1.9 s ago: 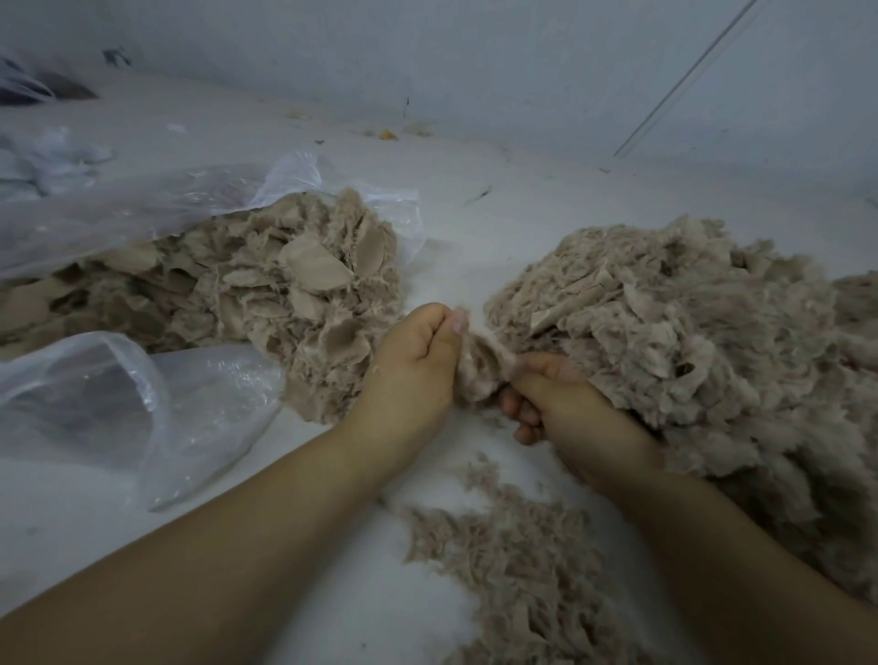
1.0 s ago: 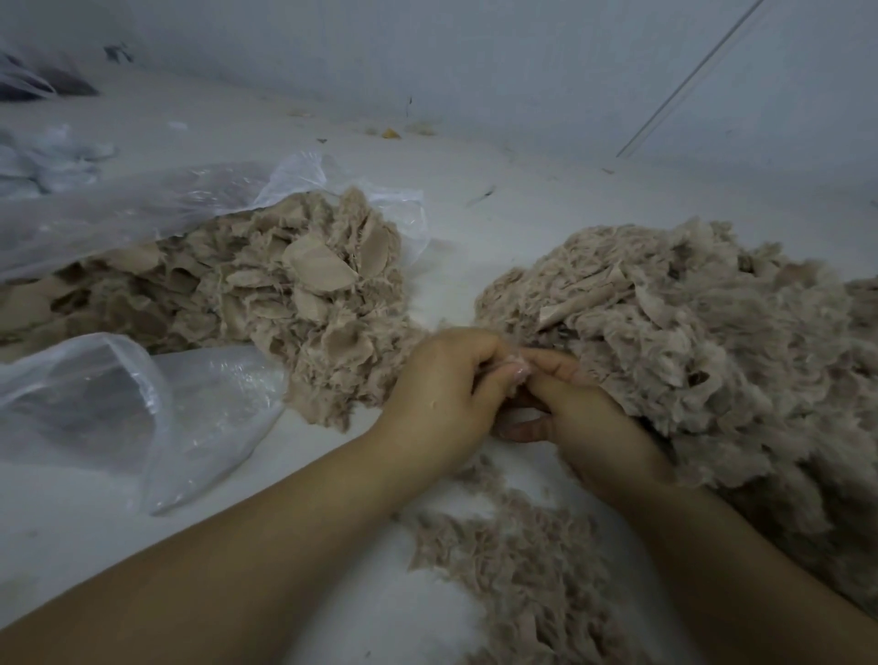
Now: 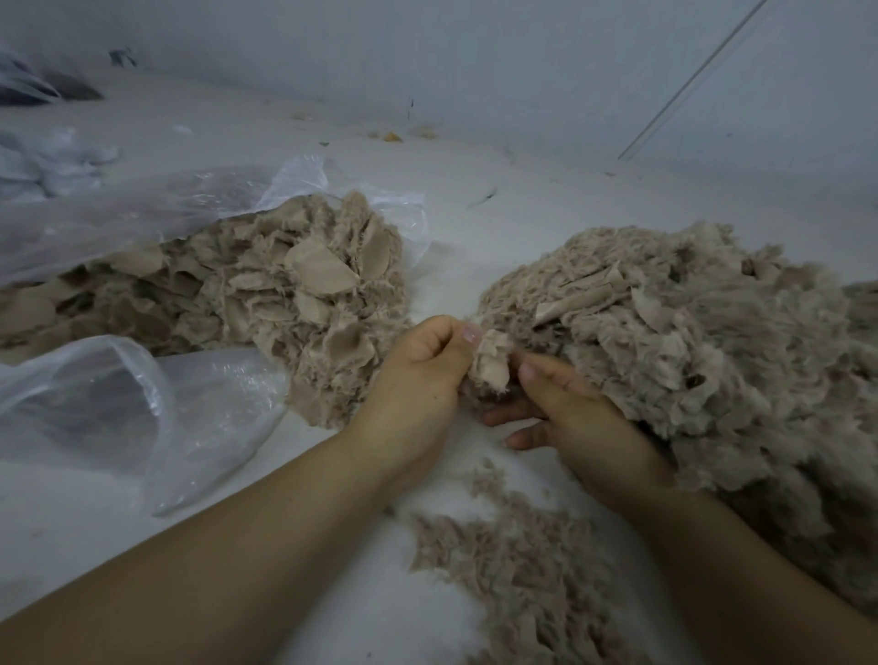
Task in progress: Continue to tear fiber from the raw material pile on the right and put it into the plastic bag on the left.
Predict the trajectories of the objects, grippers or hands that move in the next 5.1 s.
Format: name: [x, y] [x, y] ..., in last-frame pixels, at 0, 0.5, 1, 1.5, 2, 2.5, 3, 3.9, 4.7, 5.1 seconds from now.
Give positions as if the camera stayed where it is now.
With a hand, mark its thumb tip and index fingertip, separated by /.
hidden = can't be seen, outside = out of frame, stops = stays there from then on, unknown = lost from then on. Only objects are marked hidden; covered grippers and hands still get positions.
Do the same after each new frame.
beige fiber scrap: [491, 362] [511, 388] [505, 362] [495, 403] [493, 392] [503, 377] [509, 400] [524, 398] [473, 357] hidden
left hand: [471, 324]/[485, 355] [493, 343]/[500, 385] [490, 345]/[494, 361] [482, 338]/[508, 341] [480, 346]/[485, 347] [473, 332]/[497, 350] [524, 375]/[509, 348] [485, 371]/[471, 387] [445, 325]/[433, 335] [397, 348]/[400, 340]
right hand: [516, 363]/[485, 347] [488, 398]/[474, 376] [509, 370]/[485, 365] [494, 389]/[490, 386] [495, 395]/[511, 385] [495, 392]/[485, 357] [493, 415]/[495, 385] [518, 369]/[514, 374] [511, 368]/[511, 407] [514, 378]/[498, 417]

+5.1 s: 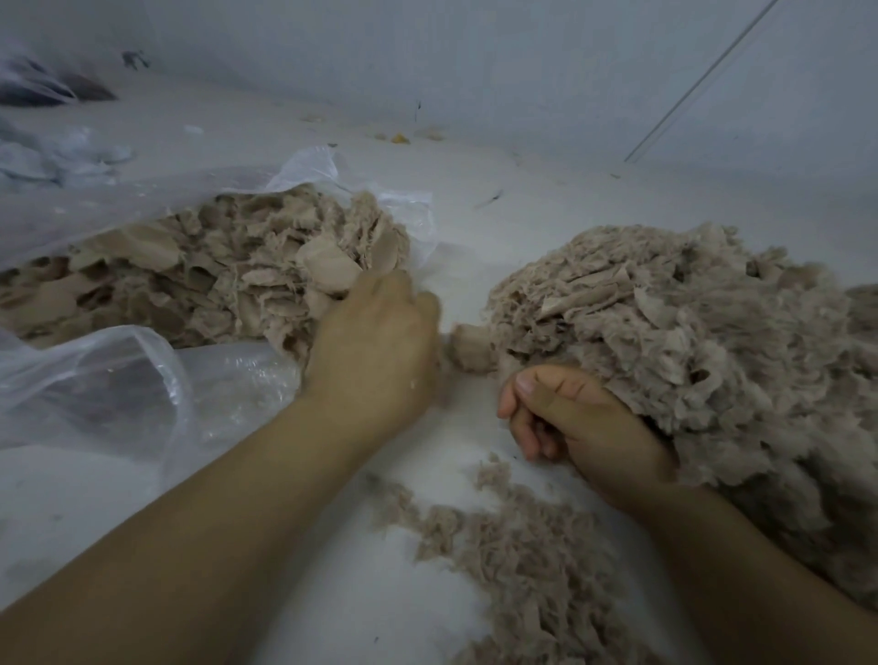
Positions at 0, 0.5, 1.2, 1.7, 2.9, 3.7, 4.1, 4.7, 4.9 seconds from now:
beige fiber scrap: hidden [518, 377] [490, 362] [500, 401] [509, 385] [502, 389] [506, 390] [507, 367] [498, 358]
left hand: [405, 344]/[408, 336] [498, 376]/[523, 388] [515, 394]/[486, 396] [461, 385]/[471, 377] [499, 369]/[502, 376] [514, 368]/[496, 372] [473, 381]/[493, 377] [474, 359]/[496, 352] [516, 369]/[493, 344]
right hand: [519, 374]/[503, 412] [539, 336]/[487, 389] [514, 373]/[510, 377] [492, 397]/[502, 400] [509, 378]/[519, 377] [514, 384]/[521, 378] [505, 396]/[538, 373] [508, 374]/[509, 354] [504, 391]/[504, 380]

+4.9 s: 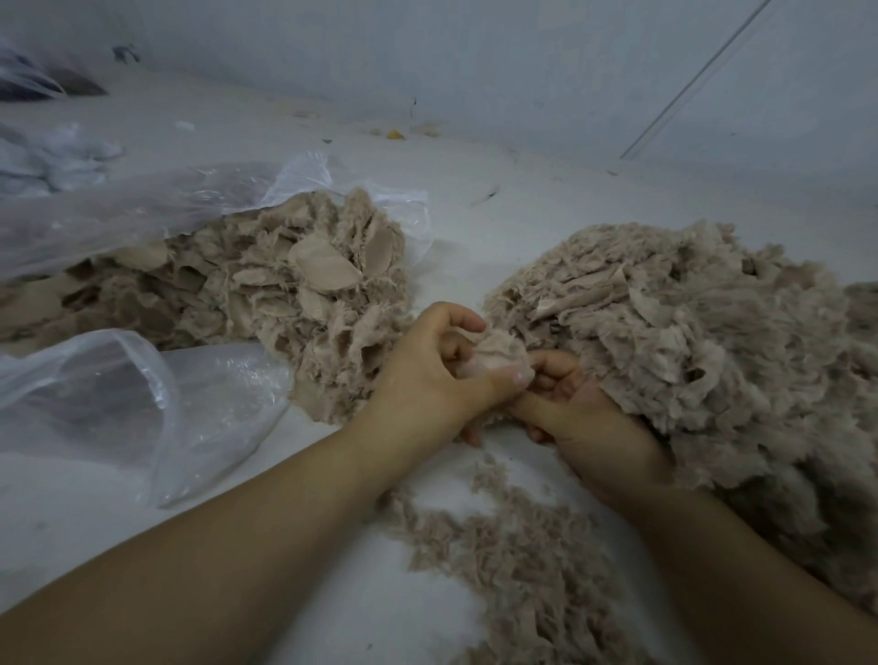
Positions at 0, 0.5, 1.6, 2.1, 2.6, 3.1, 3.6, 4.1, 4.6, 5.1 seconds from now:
beige fiber scrap: [494, 359] [497, 383] [372, 328] [372, 328] [372, 328] [372, 328] [372, 328] [372, 328] hidden hidden
beige fiber scrap: hidden hidden [483, 371] [511, 372] [494, 400] [498, 419] [510, 394] [510, 390] [440, 359] [374, 329]
left hand: [512, 369]/[489, 344] [501, 350]/[489, 369] [440, 387]/[463, 391] [465, 364]/[485, 358] [492, 360]/[482, 382] [496, 354]/[489, 384] [479, 443]/[476, 447] [506, 458]/[493, 449] [400, 288]/[403, 292] [503, 380]/[514, 359]
right hand: [499, 392]/[500, 381] [499, 389]/[500, 388] [511, 363]/[503, 335] [520, 348]/[494, 348] [498, 379]/[498, 355] [493, 389]/[506, 388] [519, 357]/[523, 373] [516, 359]/[521, 370] [508, 376]/[508, 378] [528, 349]/[513, 314]

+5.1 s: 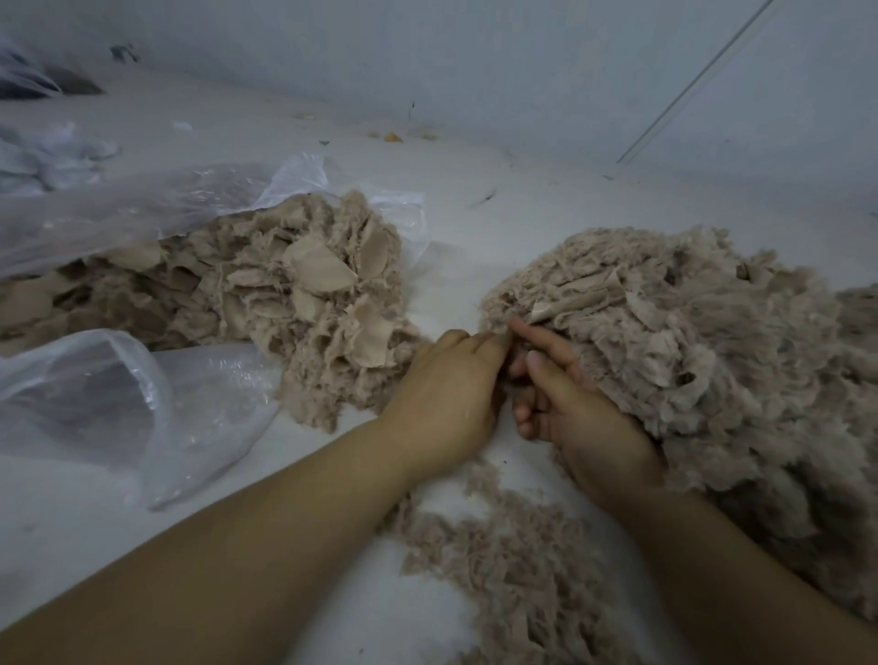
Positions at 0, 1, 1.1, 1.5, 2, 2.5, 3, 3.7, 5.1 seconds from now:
beige fiber scrap: hidden [517, 414] [513, 390] [489, 369] [471, 349] [465, 341] [471, 350] [493, 378] [503, 404]
left hand: [498, 383]/[508, 362] [509, 400]/[515, 401] [493, 398]/[505, 397] [483, 354]/[499, 354] [513, 372]/[481, 371] [465, 340]/[457, 350] [471, 325]/[467, 347] [501, 361]/[489, 373] [521, 395]/[478, 381]
right hand: [523, 352]/[508, 317] [526, 344]/[490, 342] [529, 343]/[499, 342] [514, 363]/[494, 339] [493, 383]/[487, 376] [503, 376]/[501, 393] [503, 369]/[505, 354] [502, 364]/[504, 375] [499, 372]/[509, 371]

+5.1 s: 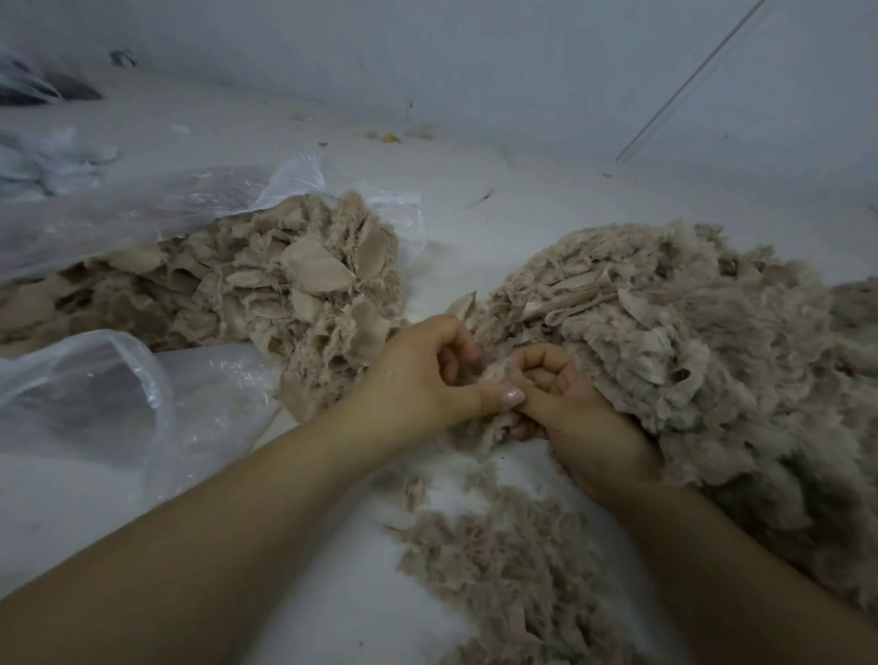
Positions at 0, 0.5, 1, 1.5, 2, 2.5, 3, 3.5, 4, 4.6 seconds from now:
beige fiber scrap: [499, 400] [491, 390] [486, 390] [459, 345] hidden hidden hidden hidden hidden hidden
left hand: [517, 391]/[475, 378] [478, 344]/[475, 388] [483, 323]/[465, 379] [440, 312]/[430, 343] [341, 321]/[362, 287] [476, 371]/[494, 368] [488, 354]/[495, 349] [478, 386]/[490, 379] [456, 326]/[460, 351] [473, 337]/[487, 332]
right hand: [495, 369]/[506, 368] [493, 372]/[498, 365] [498, 371]/[500, 374] [504, 366]/[501, 393] [513, 353]/[498, 386] [510, 358]/[480, 349] [507, 360]/[482, 354] [511, 358]/[491, 370] [512, 357]/[485, 363] [515, 351]/[481, 366]

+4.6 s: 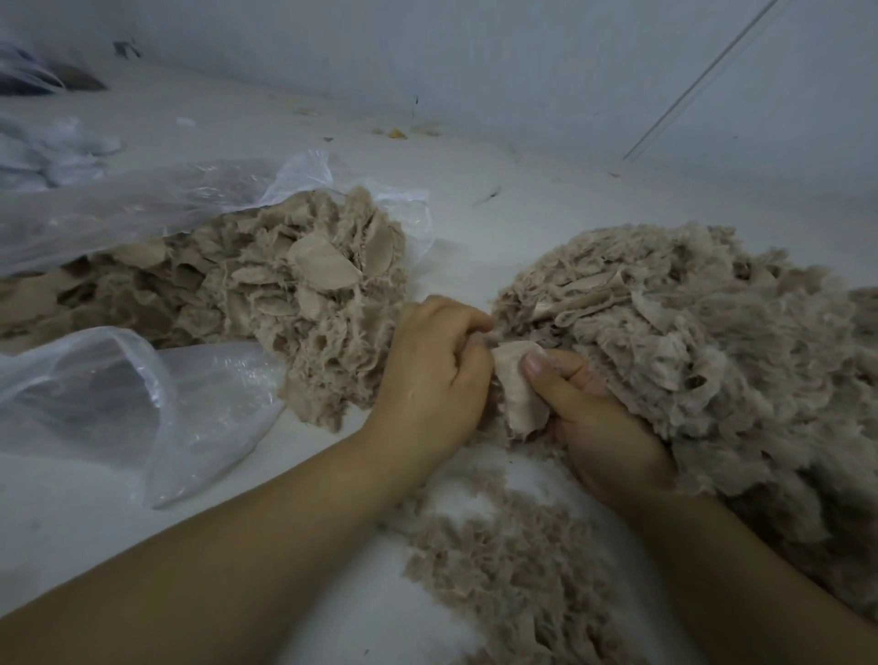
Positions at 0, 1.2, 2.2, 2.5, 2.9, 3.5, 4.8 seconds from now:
flat beige fiber strip: [519, 387] [516, 395] [360, 310] stops
beige fiber scrap: hidden hidden [510, 368] [494, 362] [500, 386] [510, 388] [491, 374]
left hand: [484, 339]/[498, 333] [483, 349]/[485, 373] [488, 350]/[486, 362] [509, 360]/[492, 364] [488, 336]/[494, 384] [468, 347]/[470, 378] [482, 345]/[469, 352]
right hand: [525, 353]/[490, 367] [525, 359]/[501, 377] [503, 372]/[490, 348] [504, 369]/[508, 373] [505, 370]/[501, 375] [519, 365]/[523, 382] [512, 357]/[493, 385]

